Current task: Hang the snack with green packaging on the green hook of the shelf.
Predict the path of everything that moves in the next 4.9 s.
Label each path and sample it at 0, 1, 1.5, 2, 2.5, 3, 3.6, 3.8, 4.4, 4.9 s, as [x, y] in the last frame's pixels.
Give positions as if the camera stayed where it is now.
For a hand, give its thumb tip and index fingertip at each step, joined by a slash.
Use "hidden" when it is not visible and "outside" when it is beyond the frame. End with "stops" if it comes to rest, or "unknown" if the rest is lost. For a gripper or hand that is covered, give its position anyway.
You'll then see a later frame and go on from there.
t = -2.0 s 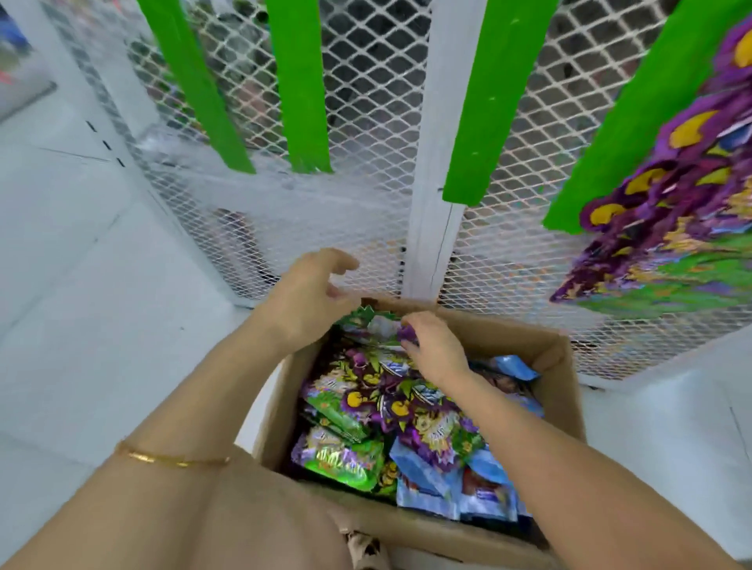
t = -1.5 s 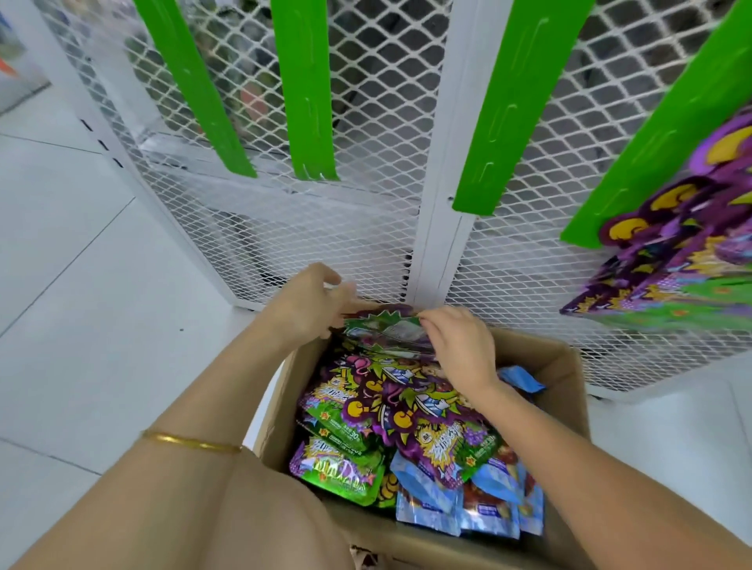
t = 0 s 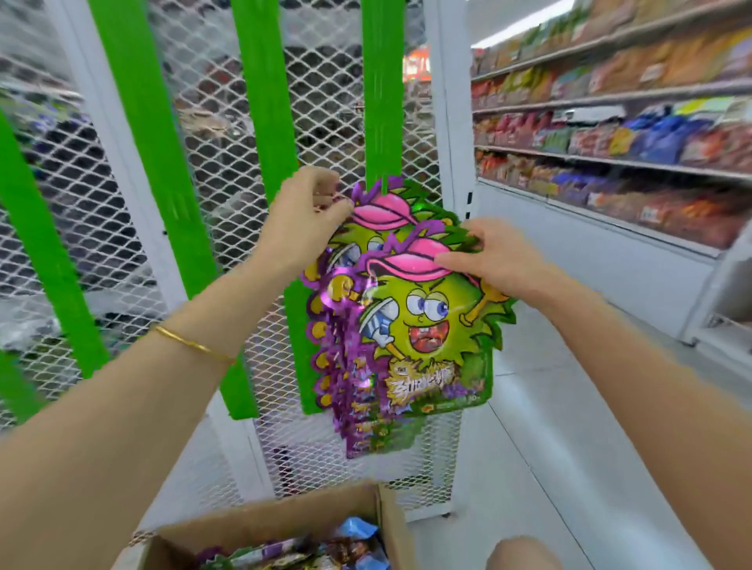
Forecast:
green cartoon snack packet: [421, 327] [395, 212] [399, 224] [397, 233] [385, 252] stops
green cartoon snack packet: hidden hidden hidden hidden outside outside [231, 527] [278, 520] [376, 373] [408, 200]
left hand: [350, 199]/[338, 180] [381, 79]/[375, 111] [377, 91]/[376, 125] [364, 184]/[366, 125] [248, 496]/[252, 459] [168, 519]/[177, 489] [220, 533]/[218, 522] [228, 537]/[246, 485] [315, 337]/[354, 290] [378, 57]/[369, 54]
right hand: [429, 257]/[441, 252] [386, 117]/[415, 133] [388, 134]/[417, 143] [411, 168]/[444, 143] [288, 487]/[287, 469] [242, 556]/[239, 541] [251, 563]/[242, 559] [273, 529]/[272, 501] [385, 309]/[378, 301] [417, 99]/[420, 99]

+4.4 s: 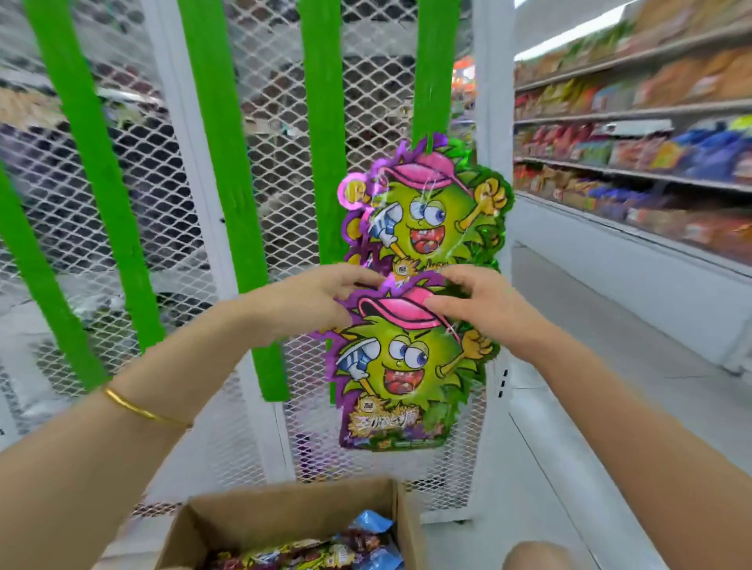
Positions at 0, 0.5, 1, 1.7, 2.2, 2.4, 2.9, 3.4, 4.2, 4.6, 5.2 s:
green cartoon snack packet: [405, 362] [447, 195] [441, 174] [430, 202] [441, 255] stops
green cartoon snack packet: hidden hidden hidden hidden hidden outside outside [254, 512] [400, 361] [451, 180] [448, 123]
left hand: [353, 321]/[391, 281] [427, 66]/[418, 64] [429, 41]/[433, 62] [419, 122]/[414, 76] [325, 392]/[328, 361] [260, 490]/[267, 461] [219, 497]/[228, 469] [257, 482]/[266, 496] [382, 302]/[396, 300] [418, 38]/[409, 33] outside/[431, 11]
right hand: [419, 300]/[413, 293] [461, 105]/[464, 105] [441, 60]/[460, 52] [429, 107]/[453, 92] [350, 365]/[343, 347] [315, 492]/[310, 471] outside/[263, 559] [291, 551]/[275, 530] [408, 284]/[404, 267] [465, 80]/[471, 82] outside

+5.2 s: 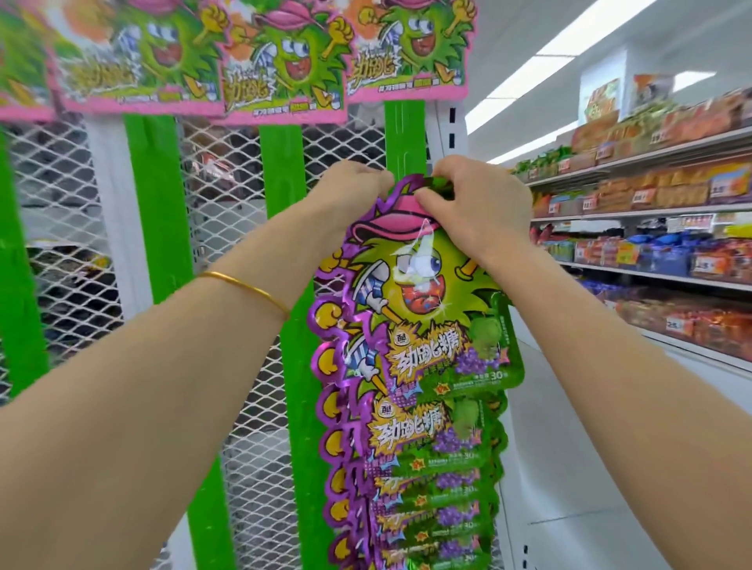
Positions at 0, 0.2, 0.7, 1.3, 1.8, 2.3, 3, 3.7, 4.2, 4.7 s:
green cartoon snack packet: [423, 288] [426, 292] [420, 317] [432, 378] stops
green cartoon snack packet: hidden hidden hidden outside outside outside outside [436, 264] [423, 230] [432, 256]
left hand: [394, 182]/[396, 193] [403, 180]/[395, 188] [391, 239]/[384, 198] outside outside outside outside [382, 139]/[389, 148] [378, 133]/[376, 145] [384, 137]/[394, 144]
right hand: [416, 175]/[428, 172] [421, 182]/[432, 179] [411, 221]/[438, 204] outside outside outside [361, 566]/[364, 519] [436, 159]/[436, 163] [409, 132]/[409, 122] [423, 163]/[428, 152]

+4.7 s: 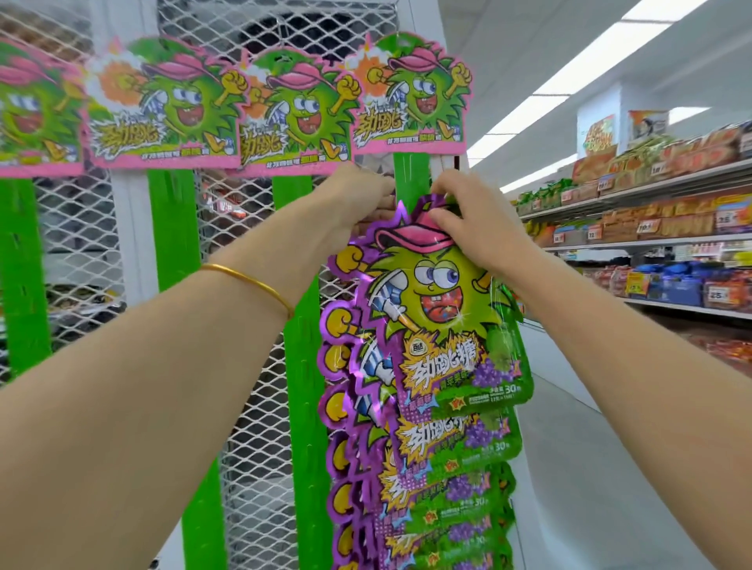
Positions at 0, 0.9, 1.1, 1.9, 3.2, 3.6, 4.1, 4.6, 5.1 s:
green cartoon snack packet: [441, 306] [445, 289] [438, 301] [447, 284] hidden hidden hidden hidden [422, 366]
left hand: [391, 185]/[401, 192] [397, 179]/[390, 198] [398, 185]/[394, 202] [403, 174]/[391, 194] outside outside outside outside [312, 363]/[312, 363]
right hand: [429, 208]/[434, 198] [416, 192]/[422, 179] [416, 204]/[422, 187] [416, 183]/[424, 167] outside outside outside outside [444, 427]/[440, 409]

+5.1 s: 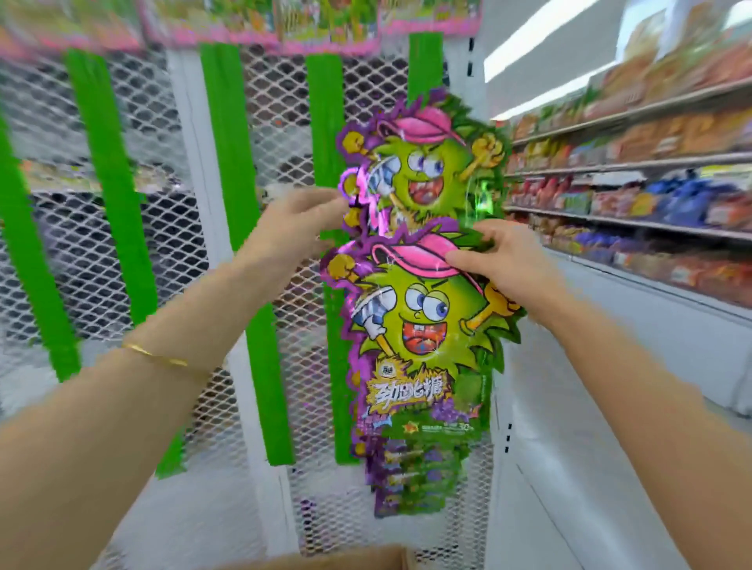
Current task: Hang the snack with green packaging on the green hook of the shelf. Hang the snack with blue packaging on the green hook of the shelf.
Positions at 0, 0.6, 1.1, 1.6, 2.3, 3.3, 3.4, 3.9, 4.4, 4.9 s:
green cartoon snack packet: [423, 329] [450, 148] [467, 124] [458, 107] [460, 118] [429, 138] [429, 142] hidden hidden hidden
left hand: [350, 206]/[350, 204] [403, 45]/[407, 48] [413, 26]/[429, 26] outside/[431, 22] [419, 4]/[425, 11] [394, 170]/[388, 136] [372, 257]/[370, 224] outside outside outside/[309, 554]
right hand: [443, 257]/[442, 243] [452, 59]/[461, 60] [453, 27]/[457, 29] [439, 0]/[459, 14] [441, 20]/[456, 29] [444, 129]/[469, 87] [422, 216]/[434, 184] outside outside [345, 552]/[340, 509]

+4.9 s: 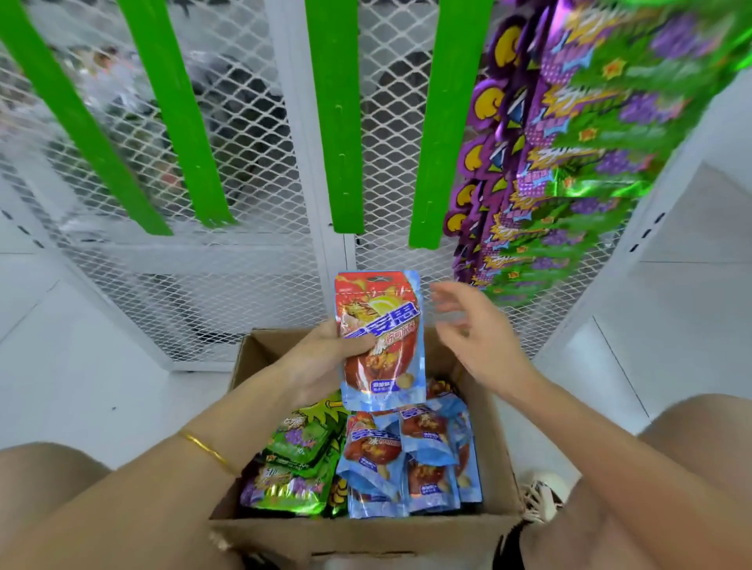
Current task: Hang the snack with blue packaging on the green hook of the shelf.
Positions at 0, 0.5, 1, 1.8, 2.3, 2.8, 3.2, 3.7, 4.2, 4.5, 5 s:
blue and red snack pouch: [381, 341] [480, 261] [511, 280] [456, 294] [464, 291] [463, 289] [455, 297] [429, 271] [429, 255] stops
blue and red snack pouch: hidden [441, 382] [441, 382] [441, 382] [441, 382] [441, 382] [441, 382] [422, 381] [419, 368] [393, 372] [480, 287]
left hand: [379, 341]/[389, 324] [427, 151]/[415, 139] [464, 168]/[425, 157] [445, 212]/[429, 222] [446, 207]/[447, 210] [455, 212]/[439, 228] [441, 220]/[433, 238] [423, 231]/[427, 220] [375, 326]/[363, 331] [388, 364]/[394, 358] [434, 215]/[419, 194]
right hand: [434, 325]/[428, 284] [491, 214]/[499, 212] [504, 232]/[506, 224] [447, 222]/[459, 216] [448, 236]/[462, 224] [449, 227]/[459, 220] [448, 245]/[464, 238] [420, 382]/[433, 366] [445, 372]/[445, 376] [412, 395]/[409, 366] [490, 247]/[495, 247]

